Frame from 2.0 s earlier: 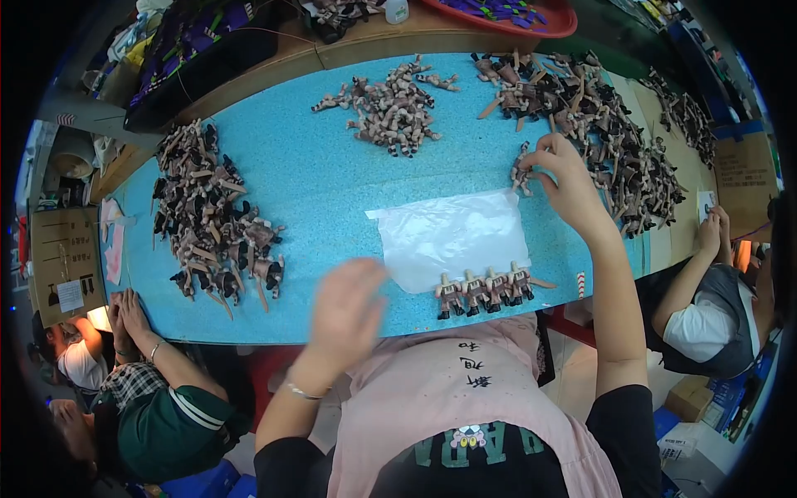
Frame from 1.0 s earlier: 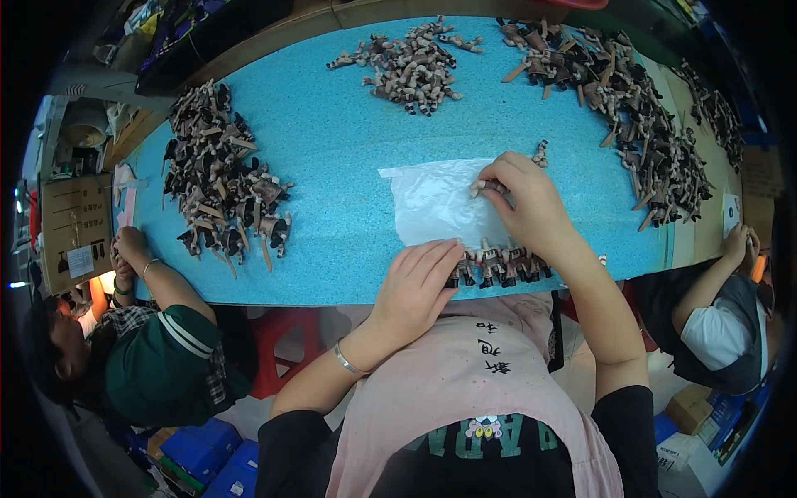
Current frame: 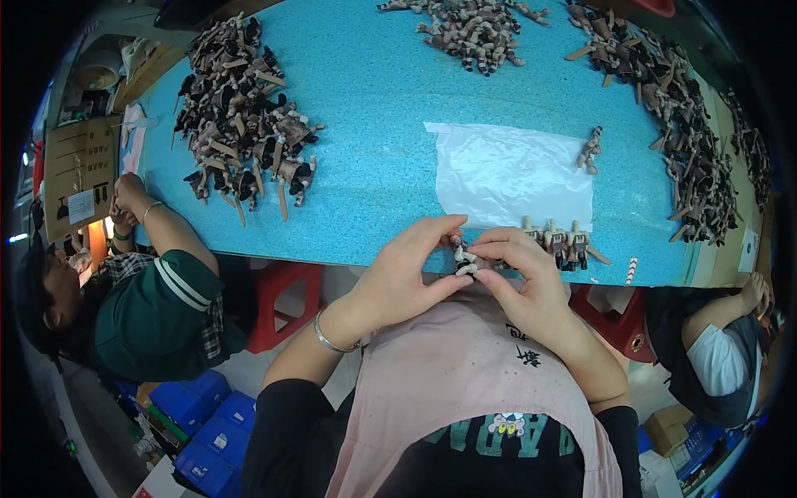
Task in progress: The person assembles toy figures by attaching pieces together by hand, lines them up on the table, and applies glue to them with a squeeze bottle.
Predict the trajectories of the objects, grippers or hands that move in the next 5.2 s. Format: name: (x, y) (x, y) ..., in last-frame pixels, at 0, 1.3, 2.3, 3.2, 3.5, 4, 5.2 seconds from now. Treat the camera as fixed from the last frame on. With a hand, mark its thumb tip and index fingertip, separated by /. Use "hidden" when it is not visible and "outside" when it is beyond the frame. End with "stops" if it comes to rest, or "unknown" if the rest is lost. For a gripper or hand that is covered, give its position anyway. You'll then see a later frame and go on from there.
brown toy figure body with black boots: (461, 254) (449, 239) (468, 270) (467, 269) (444, 240) (198, 97) hidden
brown toy figure body with black boots: (532, 237) (532, 237) (532, 237) (532, 237) (532, 237) (532, 237) (494, 244)
small beige toy arms piece: (470, 264) (456, 224) (454, 262) (467, 280) (444, 250) hidden hidden
small beige toy arms piece: (590, 149) (590, 149) (590, 149) (590, 149) (590, 149) (587, 155) (555, 197)
left hand: (462, 282)/(466, 219) (429, 251)/(421, 224) (461, 279)/(454, 241) (470, 305)/(477, 267) (441, 275)/(444, 240) (217, 91)/(203, 75) (489, 271)/(499, 211)
right hand: (482, 275)/(476, 252) (488, 265)/(490, 229) (464, 296)/(478, 270) (476, 288)/(470, 243) (515, 251)/(511, 213) (602, 161)/(593, 142) (560, 202)/(546, 192)

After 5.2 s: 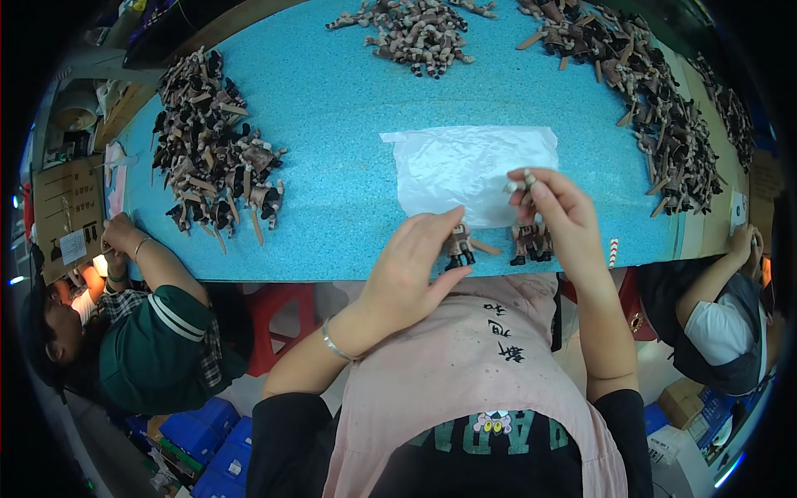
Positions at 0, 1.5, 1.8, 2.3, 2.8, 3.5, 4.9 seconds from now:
brown toy figure body with black boots: (460, 244) (452, 248) (441, 232) (441, 282) (446, 259) (443, 261) hidden
small beige toy arms piece: (523, 189) (459, 257) (441, 217) (433, 276) (432, 253) (446, 273) hidden
left hand: (463, 271)/(462, 211) (441, 253)/(452, 230) (420, 244)/(419, 218) (433, 252)/(442, 247) (446, 269)/(440, 235) (458, 302)/(460, 262) (340, 184)/(331, 151)
right hand: (526, 193)/(512, 185) (466, 270)/(467, 248) (488, 243)/(502, 204) (465, 273)/(470, 298) (450, 288)/(457, 263) (457, 280)/(454, 236) (537, 57)/(538, 60)

